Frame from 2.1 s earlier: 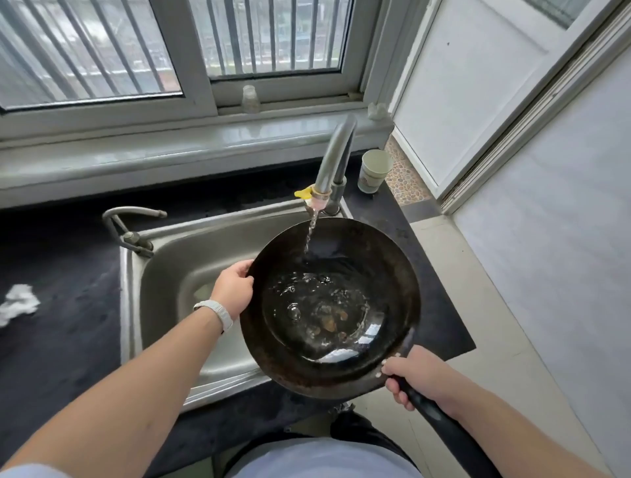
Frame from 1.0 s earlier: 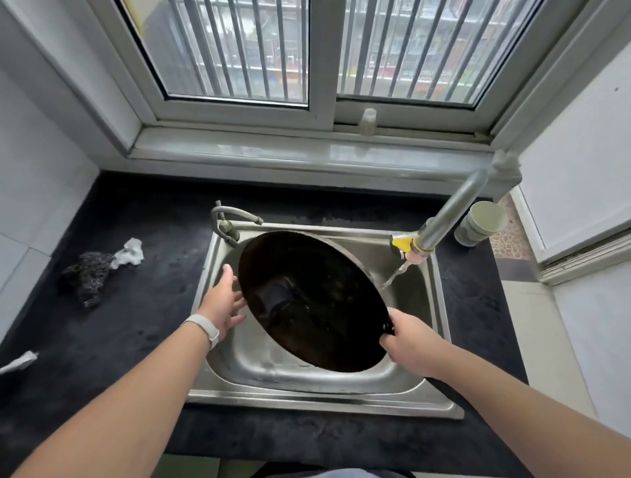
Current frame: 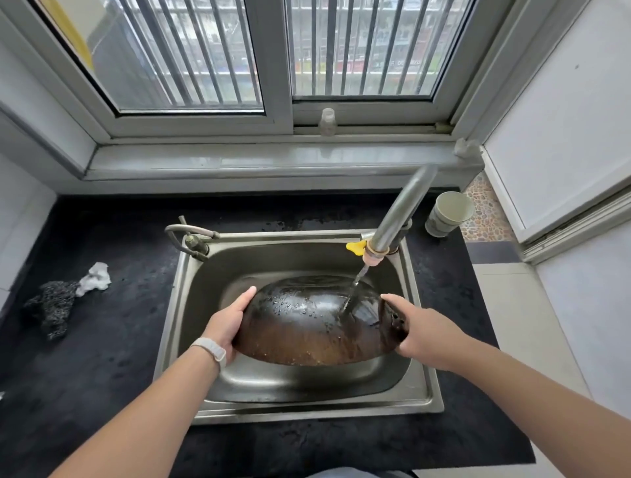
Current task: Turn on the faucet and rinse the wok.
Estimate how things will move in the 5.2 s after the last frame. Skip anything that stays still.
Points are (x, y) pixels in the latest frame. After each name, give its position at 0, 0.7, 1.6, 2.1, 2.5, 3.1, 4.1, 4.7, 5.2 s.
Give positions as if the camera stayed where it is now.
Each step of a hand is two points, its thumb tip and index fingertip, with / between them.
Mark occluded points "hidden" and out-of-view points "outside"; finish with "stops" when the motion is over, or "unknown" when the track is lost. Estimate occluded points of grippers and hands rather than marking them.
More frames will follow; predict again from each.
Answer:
dark wok with black handle: (317, 321) (322, 331) (359, 343) (381, 344) (409, 343) (405, 342) (286, 309) (322, 270) (353, 274)
left hand: (260, 289)/(268, 307) (255, 300)/(255, 301) (304, 295)/(297, 294) (324, 297)/(314, 286) (345, 281)/(346, 279) (351, 278)/(348, 269) (207, 302)/(206, 291) (244, 275)/(238, 267) (277, 276)/(275, 267)
right hand: (400, 344)/(378, 294) (379, 331)/(391, 293) (418, 364)/(438, 321) (439, 385)/(455, 369) (472, 396)/(488, 378) (462, 392)/(477, 378) (339, 307)/(343, 269) (369, 269)/(375, 253) (409, 283)/(411, 256)

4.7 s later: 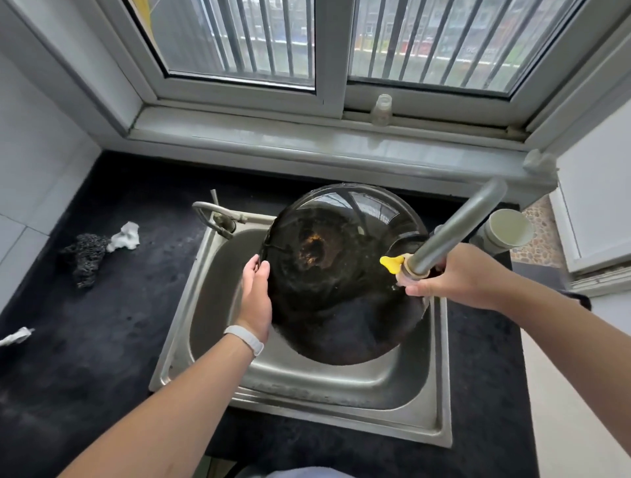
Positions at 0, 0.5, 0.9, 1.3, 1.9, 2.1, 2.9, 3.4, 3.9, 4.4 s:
dark wok with black handle: (347, 274) (380, 284) (379, 288) (335, 301) (284, 332) (275, 338) (279, 322) (280, 328) (291, 322) (290, 307)
left hand: (265, 263)/(261, 253) (298, 270)/(298, 259) (298, 272)/(301, 263) (256, 279)/(254, 266) (213, 295)/(218, 280) (196, 303)/(206, 290) (202, 284)/(211, 273) (209, 267)/(211, 270) (221, 256)/(224, 258) (201, 308)/(204, 297)
right hand: (401, 286)/(410, 269) (444, 314)/(451, 279) (441, 320)/(452, 285) (389, 326)/(402, 296) (342, 353)/(359, 348) (340, 352)/(352, 366) (356, 351)/(368, 396) (334, 398)/(346, 393) (372, 381)/(363, 384) (363, 388)/(363, 407)

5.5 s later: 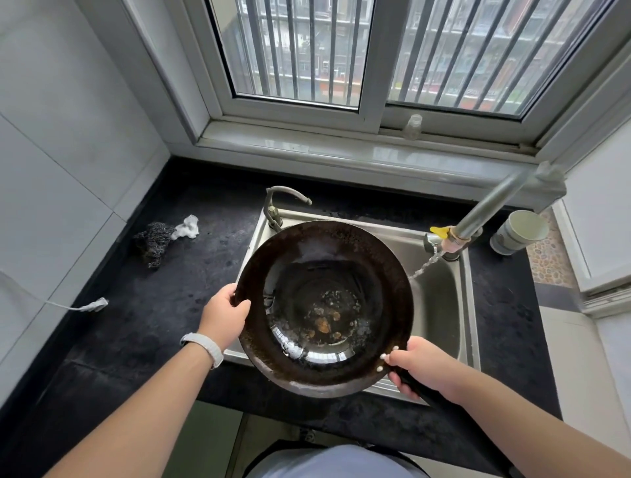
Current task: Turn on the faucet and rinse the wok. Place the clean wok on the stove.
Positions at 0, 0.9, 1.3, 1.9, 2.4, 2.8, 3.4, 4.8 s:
dark wok with black handle: (324, 309) (343, 319) (354, 317) (356, 317) (340, 305) (327, 297) (346, 278) (360, 282)
left hand: (246, 302)/(251, 295) (431, 246)/(448, 253) (433, 238)/(440, 232) (425, 244)/(428, 245) (332, 267)/(338, 262) (263, 294)/(255, 268) (280, 262)/(277, 246) (295, 277)/(294, 264)
right hand: (389, 363)/(395, 376) (399, 366)/(408, 377) (408, 363)/(410, 367) (415, 362)/(409, 368) (405, 358)/(409, 368) (389, 352)/(392, 367) (409, 339)/(401, 336) (440, 335)/(443, 329)

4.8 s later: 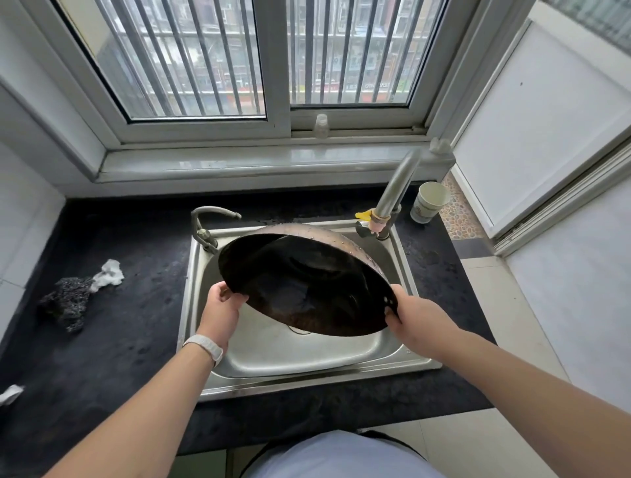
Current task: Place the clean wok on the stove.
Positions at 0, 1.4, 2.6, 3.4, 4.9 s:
dark wok with black handle: (308, 281) (239, 310) outside hidden hidden
left hand: (243, 294)/(239, 282) (178, 391)/(162, 363) outside unknown
right hand: (388, 307)/(389, 301) (330, 359)/(338, 366) (286, 407)/(284, 398) unknown

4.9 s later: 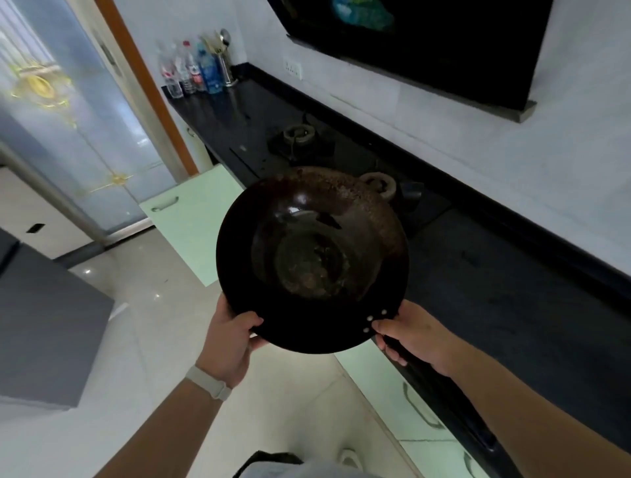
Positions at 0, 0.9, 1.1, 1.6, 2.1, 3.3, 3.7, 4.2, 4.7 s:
dark wok with black handle: (313, 260) (343, 193) (366, 202) (431, 236) (473, 250) (497, 254) (498, 250) (494, 253) (493, 253)
left hand: (260, 321)/(253, 277) (290, 219)/(300, 188) (311, 223)/(324, 195) (368, 241)/(385, 218) (408, 253)/(426, 230) (433, 257)/(448, 236) (448, 230)/(453, 222) (439, 220)/(454, 208) (433, 227)/(444, 210)
right hand: (375, 326)/(378, 328) (363, 259)/(361, 261) (376, 271)/(376, 273) (428, 309)/(428, 312) (480, 317)/(478, 321) (508, 313)/(502, 325) (504, 311)/(521, 319) (531, 327)/(536, 324) (555, 326)/(558, 323)

